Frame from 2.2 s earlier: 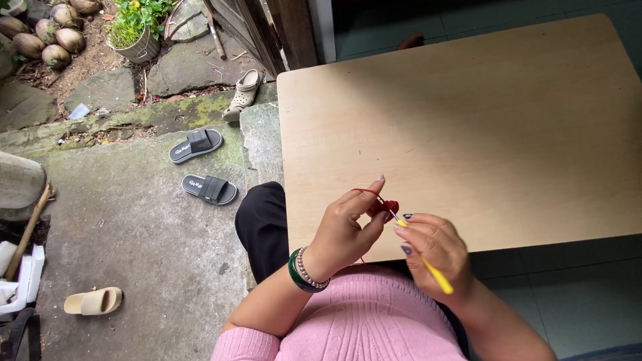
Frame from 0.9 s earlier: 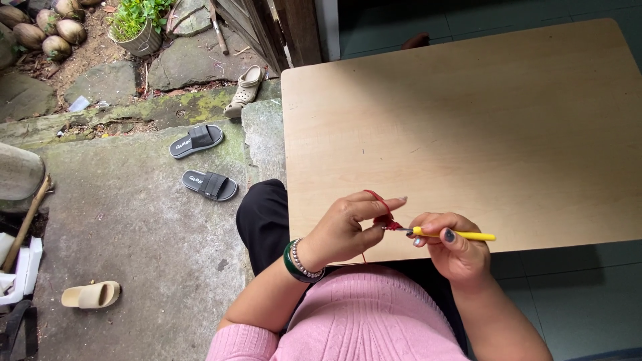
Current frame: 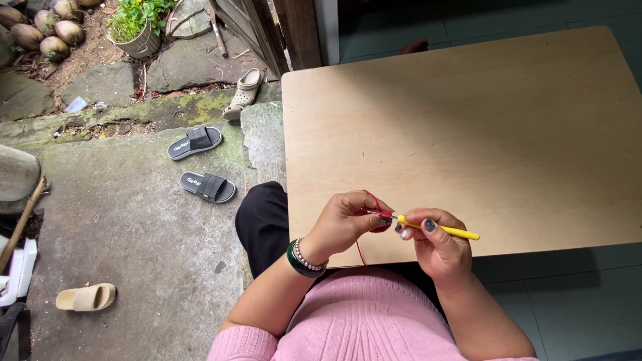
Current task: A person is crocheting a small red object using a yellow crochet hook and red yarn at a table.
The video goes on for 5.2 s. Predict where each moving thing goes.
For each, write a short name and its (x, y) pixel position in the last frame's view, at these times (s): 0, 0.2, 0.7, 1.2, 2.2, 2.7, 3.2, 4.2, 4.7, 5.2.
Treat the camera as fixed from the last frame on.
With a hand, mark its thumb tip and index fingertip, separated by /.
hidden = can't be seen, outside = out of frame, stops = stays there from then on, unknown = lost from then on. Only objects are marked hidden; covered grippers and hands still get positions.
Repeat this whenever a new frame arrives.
yellow crochet hook: (428, 226) (419, 223) (419, 222) (421, 219) (447, 241) (458, 246) (423, 231) (447, 237) (463, 250) (437, 236)
small red crochet piece with yarn: (380, 220) (382, 222) (383, 221) (379, 217) (377, 236) (377, 240) (386, 233) (381, 235) (378, 240) (380, 229)
left hand: (390, 221)/(388, 211) (394, 232)/(392, 223) (391, 224)/(392, 220) (391, 220)/(387, 188) (386, 243)/(389, 199) (384, 251)/(395, 215) (400, 235)/(406, 208) (390, 244)/(391, 193) (383, 253)/(399, 209) (394, 247)/(399, 201)
right hand: (428, 222)/(412, 217) (420, 221)/(406, 215) (423, 217)/(406, 212) (426, 214)/(411, 207) (439, 248)/(427, 238) (450, 253)/(435, 247) (430, 229)/(415, 227) (448, 243)/(437, 234) (456, 260)/(442, 252) (441, 240)/(425, 236)

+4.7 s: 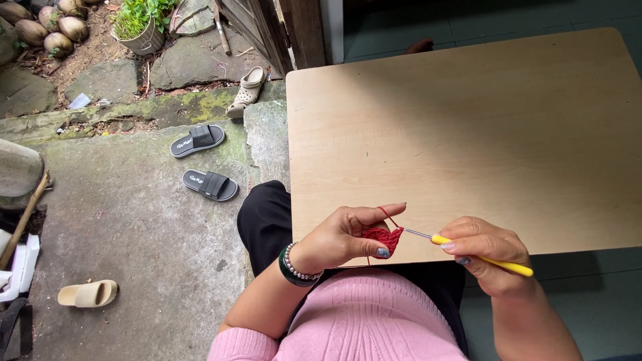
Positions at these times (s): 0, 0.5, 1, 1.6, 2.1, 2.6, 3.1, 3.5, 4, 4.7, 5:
yellow crochet hook: (468, 251) (442, 237) (434, 227) (442, 222) (455, 220) (452, 215) (450, 215) (438, 229) (425, 242) (397, 242) (409, 249)
small red crochet piece with yarn: (382, 240) (384, 229) (394, 222) (403, 214) (395, 231) (389, 221) (379, 214) (376, 209) (374, 209) (380, 215) (376, 219)
left hand: (387, 253)/(404, 209) (398, 247)/(403, 201) (401, 232)/(400, 194) (408, 224)/(395, 184) (399, 233)/(407, 202) (393, 219)/(397, 198) (386, 212)/(389, 189) (378, 206)/(379, 178) (379, 206)/(373, 173) (384, 217)/(375, 177) (378, 222)/(385, 181)
right hand: (461, 261)/(447, 252) (446, 240)/(430, 236) (441, 227)/(431, 220) (448, 219)/(441, 213) (458, 221)/(447, 219) (454, 217)/(442, 214) (446, 215)/(437, 213) (424, 222)/(417, 220) (411, 234)/(404, 225) (392, 236)/(387, 232) (400, 243)/(391, 241)

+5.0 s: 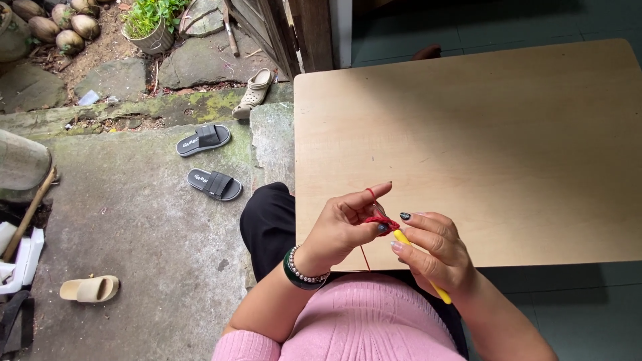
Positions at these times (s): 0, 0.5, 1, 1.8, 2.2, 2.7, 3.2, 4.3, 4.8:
yellow crochet hook: (414, 256) (441, 265) (448, 234) (431, 221) (422, 225) (453, 241) (467, 250) (466, 249) (439, 232)
small red crochet piece with yarn: (381, 225) (381, 224) (381, 223) (385, 219) (386, 215) (384, 236) (383, 239) (381, 241) (390, 233)
left hand: (383, 228)/(391, 186) (386, 223)/(391, 188) (387, 226)/(396, 194) (399, 227)/(396, 190) (394, 216)/(381, 188) (395, 240)/(392, 194) (391, 245)/(403, 208) (392, 253)/(406, 209) (405, 233)/(406, 202)
right hand: (405, 249)/(397, 248) (429, 260)/(417, 255) (449, 232)/(434, 227) (435, 215)/(419, 210) (427, 220)/(416, 213) (441, 246)/(425, 237) (456, 256)/(437, 250) (456, 258)/(439, 252) (442, 231)/(422, 225)

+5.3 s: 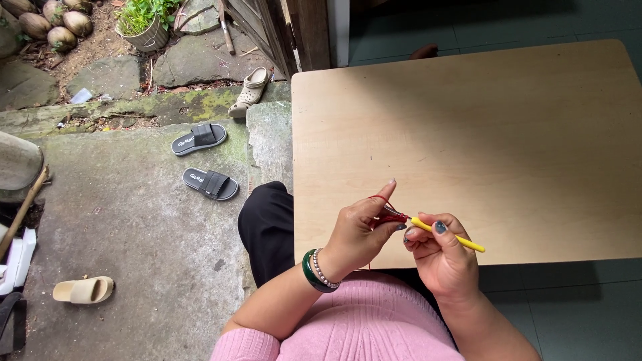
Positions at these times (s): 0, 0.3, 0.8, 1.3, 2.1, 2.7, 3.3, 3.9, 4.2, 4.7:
yellow crochet hook: (434, 230) (434, 228) (453, 244) (464, 253) (439, 219) (435, 214) (455, 216) (440, 216) (433, 225) (440, 218)
small red crochet piece with yarn: (389, 219) (392, 217) (382, 236) (379, 238) (398, 215) (400, 216) (419, 210) (399, 209) (386, 213) (406, 228)
left hand: (402, 224)/(394, 183) (403, 220)/(392, 179) (390, 241)/(394, 188) (384, 249)/(398, 205) (404, 227)/(400, 192) (412, 229)/(410, 194) (423, 220)/(408, 167) (404, 210)/(393, 164) (390, 210)/(381, 163) (406, 230)/(398, 178)
right hand: (439, 226)/(425, 216) (439, 225)/(427, 212) (445, 249)/(434, 243) (455, 262)/(440, 255) (447, 220)/(437, 212) (441, 214)/(431, 203) (461, 216)/(454, 202) (450, 219)/(440, 205) (437, 224)/(426, 211) (455, 217)/(443, 214)

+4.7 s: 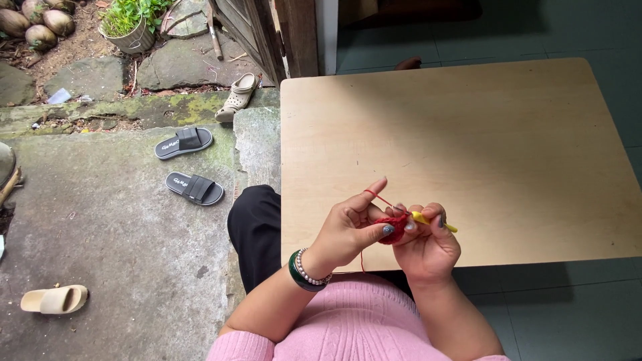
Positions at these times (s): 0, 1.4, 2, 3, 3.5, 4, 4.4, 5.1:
yellow crochet hook: (424, 220) (442, 246) (403, 263) (455, 260) (427, 224) (418, 221) (419, 222) (415, 226)
small red crochet piece with yarn: (392, 229) (377, 223) (380, 226) (377, 231) (371, 218) (376, 222) (381, 224) (377, 227)
left hand: (392, 230)/(384, 181) (382, 224)/(379, 180) (381, 225)/(373, 178) (373, 229)/(381, 225) (385, 230)/(387, 188) (387, 226)/(371, 175) (386, 232)/(383, 190) (388, 228)/(377, 177)
right hand: (438, 218)/(427, 215) (428, 240)/(417, 238) (396, 264)/(394, 251) (450, 263)/(433, 258) (432, 219)/(419, 216) (423, 218)/(408, 209) (427, 220)/(411, 211) (422, 223)/(408, 216)

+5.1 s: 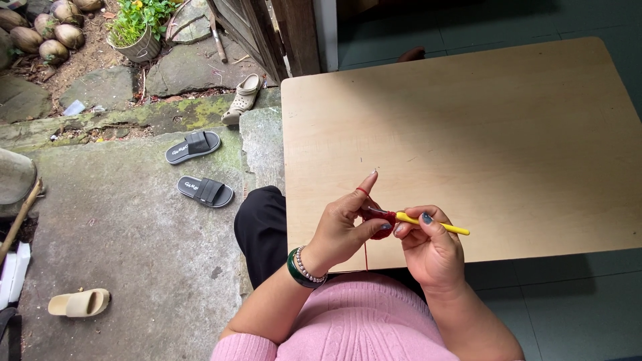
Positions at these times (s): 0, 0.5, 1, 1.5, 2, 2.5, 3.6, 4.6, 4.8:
yellow crochet hook: (419, 222) (411, 221) (447, 232) (456, 242) (444, 228) (421, 220) (458, 244) (422, 214) (426, 212)
small red crochet piece with yarn: (379, 225) (381, 218) (379, 237) (377, 243) (375, 231) (377, 219) (377, 242) (383, 213) (384, 215)
left hand: (390, 226)/(377, 174) (390, 219)/(372, 184) (384, 236)/(381, 188) (381, 242)/(388, 198) (387, 235)/(389, 194) (385, 224)/(381, 183) (380, 243)/(389, 198) (385, 222)/(380, 177) (384, 218)/(379, 179)
right hand: (426, 218)/(412, 212) (422, 219)/(410, 211) (445, 236)/(429, 232) (450, 250)/(432, 248) (447, 230)/(428, 229) (430, 215)/(416, 213) (454, 253)/(438, 247) (431, 214)/(419, 208) (437, 212)/(426, 207)

